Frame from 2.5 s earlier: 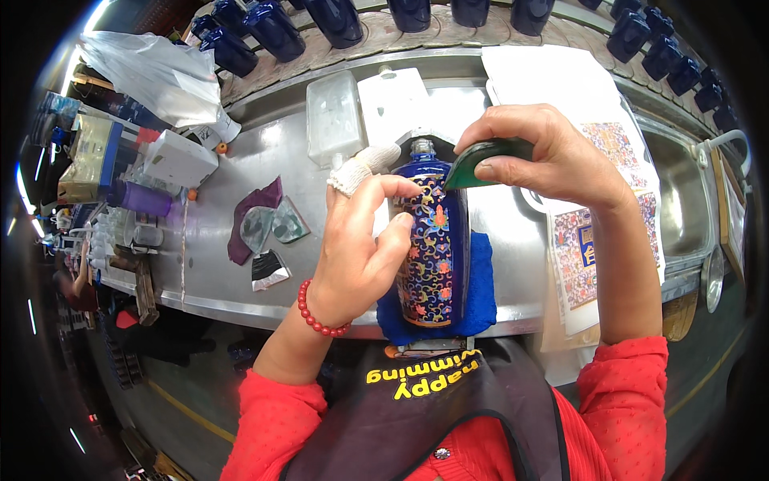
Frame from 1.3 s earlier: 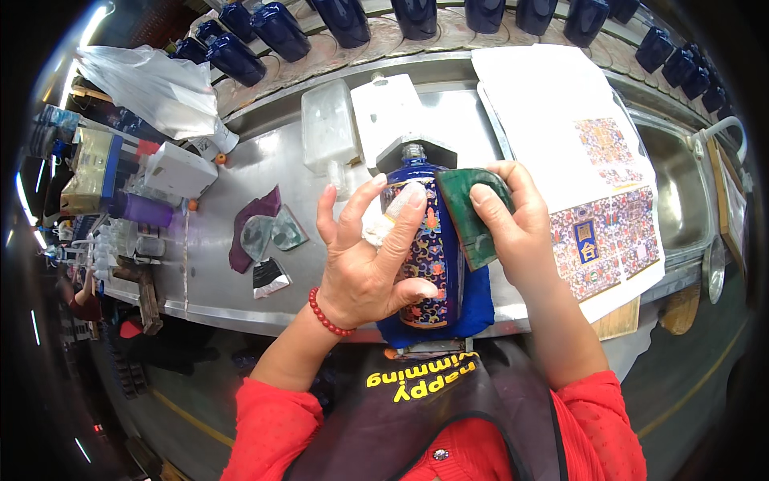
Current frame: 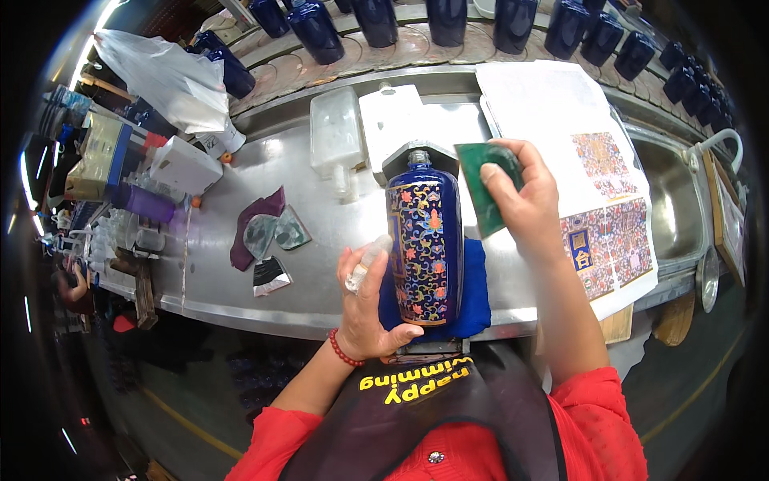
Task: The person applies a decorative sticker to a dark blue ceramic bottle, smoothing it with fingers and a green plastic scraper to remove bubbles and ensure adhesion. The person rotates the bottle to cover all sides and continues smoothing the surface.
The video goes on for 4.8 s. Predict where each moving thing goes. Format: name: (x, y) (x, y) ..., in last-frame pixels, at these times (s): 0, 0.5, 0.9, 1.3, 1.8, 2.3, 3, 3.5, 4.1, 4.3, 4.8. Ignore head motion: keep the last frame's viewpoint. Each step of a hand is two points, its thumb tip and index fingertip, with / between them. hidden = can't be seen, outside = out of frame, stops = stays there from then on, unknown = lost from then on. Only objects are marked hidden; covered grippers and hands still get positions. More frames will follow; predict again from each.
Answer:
green plastic scraper: (489, 184) (491, 195) (462, 204) (446, 216) (433, 292) (446, 225) (477, 247) (491, 202) (478, 193) (458, 189) (434, 184)
left hand: (428, 334)/(385, 250) (449, 282)/(427, 182) (432, 291)/(400, 195) (432, 323)/(386, 244) (427, 308)/(396, 250) (433, 311)/(395, 246) (432, 308)/(386, 238) (444, 278)/(422, 190) (434, 244)/(417, 178) (424, 240)/(405, 177) (411, 252)/(394, 199)
right hand: (470, 170)/(472, 154) (489, 179)/(489, 159) (472, 184)/(471, 165) (451, 235)/(434, 214) (452, 270)/(430, 250) (464, 251)/(445, 229) (465, 240)/(451, 209) (491, 189)/(491, 182) (476, 173)/(469, 141) (458, 169)/(450, 138) (439, 159)/(431, 135)

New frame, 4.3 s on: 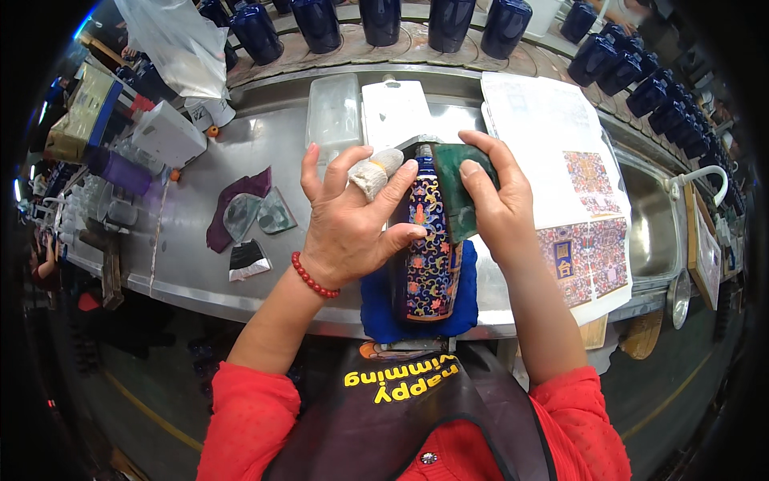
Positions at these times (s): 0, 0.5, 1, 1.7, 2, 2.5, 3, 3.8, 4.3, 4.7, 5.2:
green plastic scraper: (463, 188) (441, 180) (478, 193) (480, 201) (479, 201) (473, 202) (475, 201) (478, 202) (475, 202) (440, 198) (432, 200)
left hand: (427, 234)/(411, 169) (412, 246)/(397, 190) (396, 189)/(407, 173) (410, 186)/(410, 172) (421, 178)/(407, 165) (411, 175)/(408, 165) (409, 174)/(407, 167) (412, 173)/(408, 165) (413, 177)/(406, 166) (418, 181)/(412, 166) (419, 184)/(413, 165)
right hand: (466, 168)/(460, 137) (451, 156)/(444, 131) (485, 169)/(477, 141) (482, 178)/(475, 151) (481, 180)/(473, 152) (474, 180)/(469, 155) (475, 179)/(469, 155) (480, 178)/(473, 153) (475, 185)/(475, 157) (455, 217)/(436, 195) (445, 222)/(428, 200)

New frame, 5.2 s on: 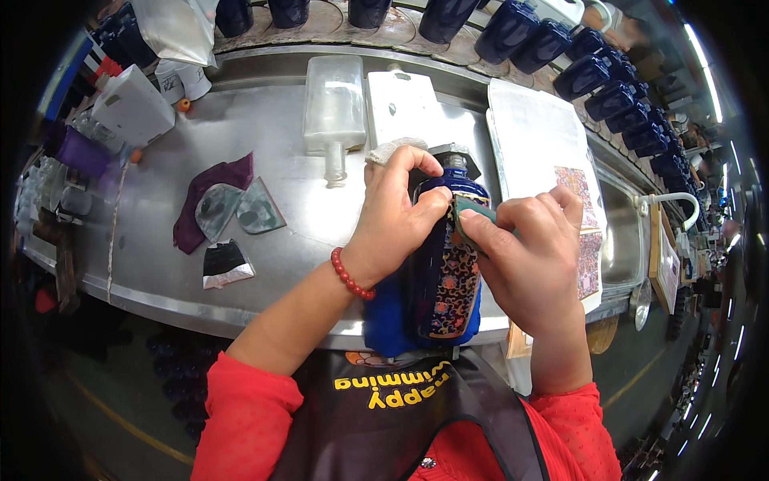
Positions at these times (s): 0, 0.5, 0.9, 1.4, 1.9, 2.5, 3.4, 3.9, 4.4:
green plastic scraper: (473, 221) (474, 221) (473, 222) (489, 220) (501, 223) (500, 220) (492, 178) (492, 173) (510, 166)
left hand: (441, 194)/(433, 172) (428, 200)/(431, 184) (413, 220)/(450, 192) (431, 217)/(447, 195) (442, 191)/(432, 189) (439, 191)/(432, 185) (448, 198)/(439, 176) stops
right hand: (482, 245)/(472, 222) (484, 247)/(474, 220) (486, 246)/(474, 218) (499, 232)/(497, 201) (506, 207)/(506, 187) (506, 208)/(507, 180) (471, 191)/(475, 182) (472, 189)/(477, 179) (500, 172)/(484, 147)

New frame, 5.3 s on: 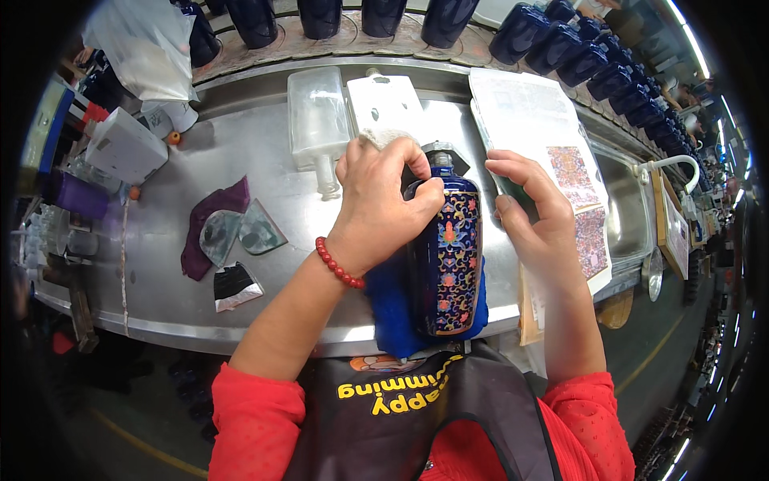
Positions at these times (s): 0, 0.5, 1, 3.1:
left hand: (431, 188)/(418, 177) (416, 197)/(439, 182) (396, 216)/(433, 195) (392, 239)/(429, 212)
right hand: (504, 200)/(491, 166) (506, 216)/(491, 183) (496, 223)/(480, 187) (496, 244)/(476, 207)

